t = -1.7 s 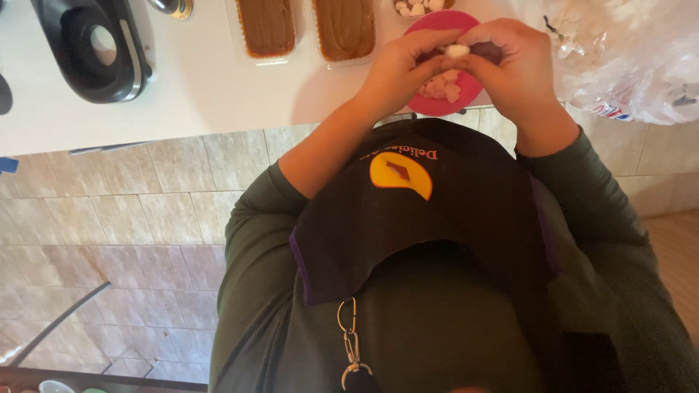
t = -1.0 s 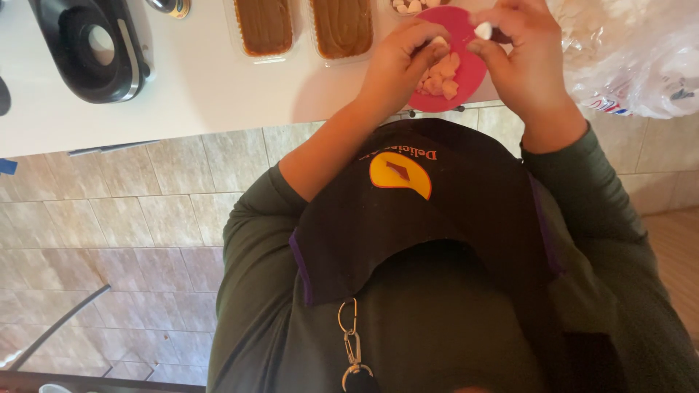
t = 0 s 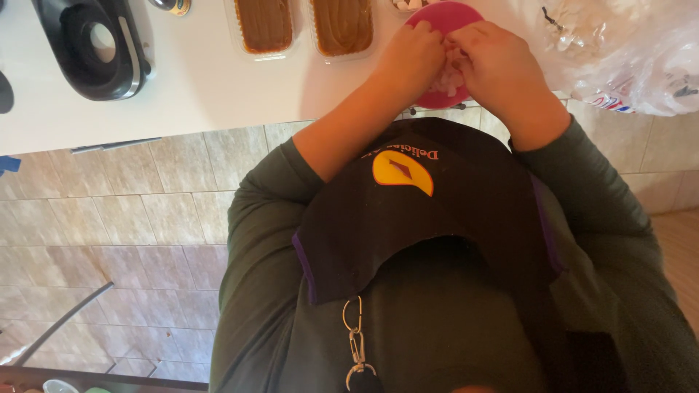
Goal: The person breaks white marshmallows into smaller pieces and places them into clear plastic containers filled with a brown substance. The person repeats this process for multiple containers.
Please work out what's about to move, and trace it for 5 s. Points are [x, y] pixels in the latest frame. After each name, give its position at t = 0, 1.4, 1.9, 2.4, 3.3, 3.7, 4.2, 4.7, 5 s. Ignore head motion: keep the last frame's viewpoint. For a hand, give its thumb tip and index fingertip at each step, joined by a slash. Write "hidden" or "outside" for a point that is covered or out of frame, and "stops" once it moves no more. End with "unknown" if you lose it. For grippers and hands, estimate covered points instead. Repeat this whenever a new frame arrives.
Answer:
left hand: [435, 70]/[432, 58] [434, 79]/[442, 50] [447, 63]/[457, 37] [450, 47]/[454, 33] [441, 49]/[444, 43] [440, 47]/[453, 25] [460, 39]/[458, 43] [441, 55]/[446, 39] [353, 61]/[355, 44]
right hand: [459, 56]/[454, 44] [475, 54]/[466, 38] [454, 74]/[461, 53] [464, 51]/[457, 40] [488, 45]/[490, 33] [479, 46]/[487, 21] [456, 51]/[464, 41] [472, 63]/[478, 36] [485, 56]/[480, 45]

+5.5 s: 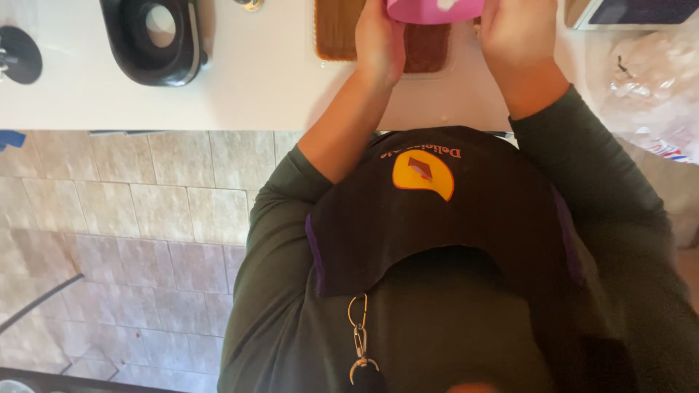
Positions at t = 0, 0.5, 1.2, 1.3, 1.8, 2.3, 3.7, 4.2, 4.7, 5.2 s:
pink plastic bowl: [435, 9] [483, 39] [541, 77] [535, 88] [553, 70] stops
pile of white marshmallow pieces: [465, 65] [423, 22] [434, 25] [434, 23] [427, 28] [420, 33] stops
left hand: outside outside [425, 35]/[431, 25] [428, 41]/[429, 22] [458, 33]/[459, 34] outside/[433, 21] outside [427, 16]/[427, 10] [424, 5]/outside [415, 22]/[413, 11]
right hand: [498, 1]/[494, 5] outside [589, 87]/[586, 74] [579, 91]/[579, 72] unknown

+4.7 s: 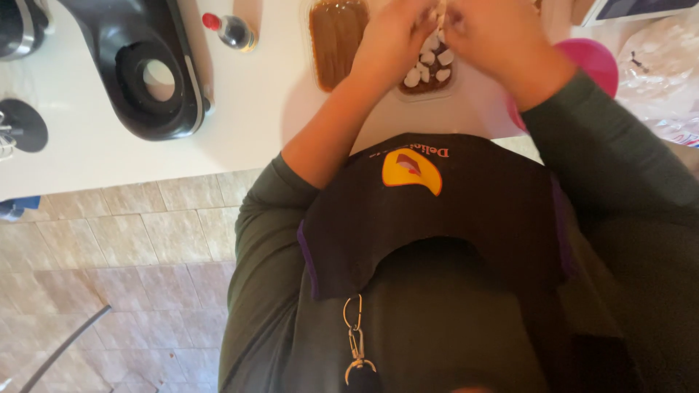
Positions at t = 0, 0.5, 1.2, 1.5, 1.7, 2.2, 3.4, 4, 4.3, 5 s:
left hand: [431, 27]/[428, 15] [421, 42]/[418, 33] [433, 19]/[439, 6] [428, 38]/[433, 22] [412, 73]/[417, 50] [410, 80]/[414, 74] [407, 72]/[408, 72] [403, 33]/[412, 17] [406, 31]/[415, 13] [395, 32]/[407, 13]
right hand: [455, 31]/[461, 25] [447, 40]/[458, 33] [436, 35]/[444, 21] [433, 48]/[443, 39] [442, 70]/[432, 53] [444, 76]/[436, 66] [431, 78]/[442, 69] [439, 38]/[440, 21] [440, 40]/[442, 21] unknown

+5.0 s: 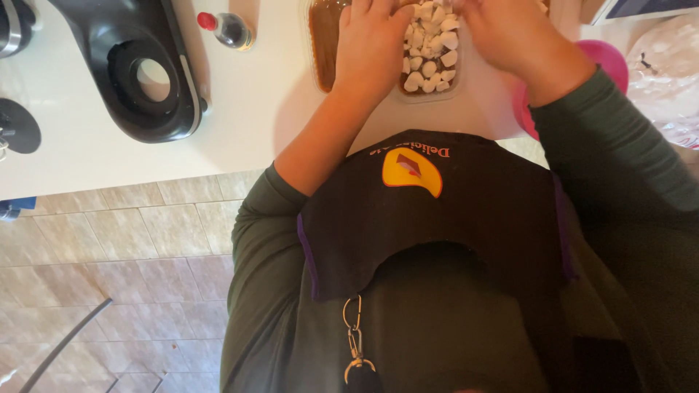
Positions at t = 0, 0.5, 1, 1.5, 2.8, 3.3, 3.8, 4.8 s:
left hand: [396, 32]/[409, 12] [402, 38]/[403, 29] [406, 32]/outside [425, 43]/outside [438, 25]/[444, 8] [438, 11]/[444, 1] [439, 14]/[445, 5] [421, 67]/[421, 17]

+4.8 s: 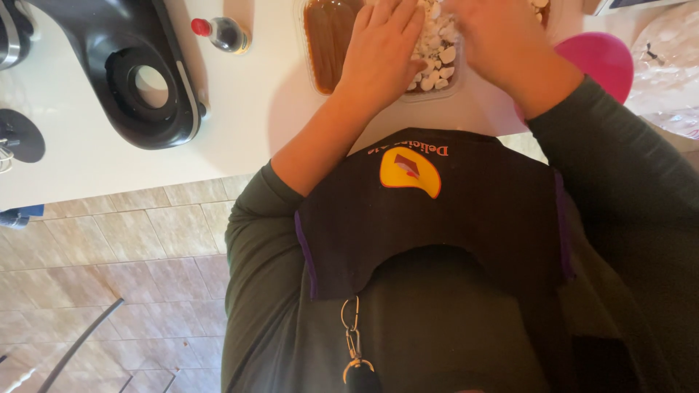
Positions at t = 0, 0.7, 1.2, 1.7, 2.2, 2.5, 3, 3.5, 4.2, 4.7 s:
left hand: [421, 64]/[420, 13] [401, 88]/[409, 49] [415, 116]/[416, 67] [410, 124]/[413, 80] [413, 129]/[419, 75] [414, 123]/[419, 69] [417, 86]/[415, 29] [424, 83]/[414, 25] [414, 123]/[414, 86] [410, 123]/[404, 83]
right hand: [463, 24]/[455, 20] [477, 54]/[448, 50] [465, 83]/[431, 67] [474, 85]/[453, 75] [457, 105]/[435, 86] [457, 102]/[436, 84] [455, 65]/[430, 35] [459, 58]/[433, 30] [466, 101]/[446, 84] [455, 111]/[433, 89]

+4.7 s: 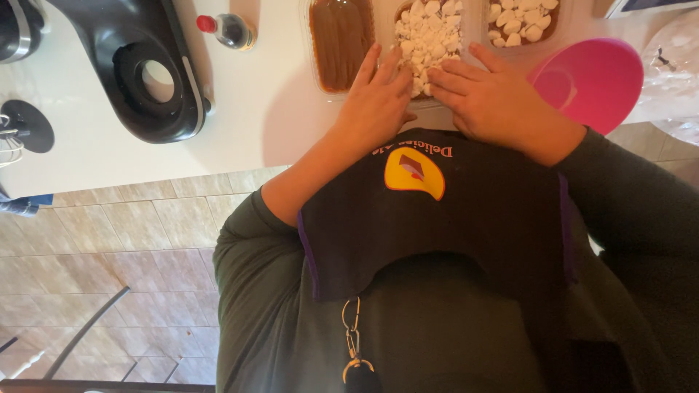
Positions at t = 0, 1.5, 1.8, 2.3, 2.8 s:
left hand: [412, 122]/[406, 81] [426, 79]/[426, 24] [418, 84]/[421, 43] [418, 105]/[410, 64] [425, 167]/[457, 137]
right hand: [458, 111]/[435, 87] [455, 62]/[450, 23] [453, 91]/[462, 67] [443, 101]/[441, 72] [476, 116]/[473, 92]

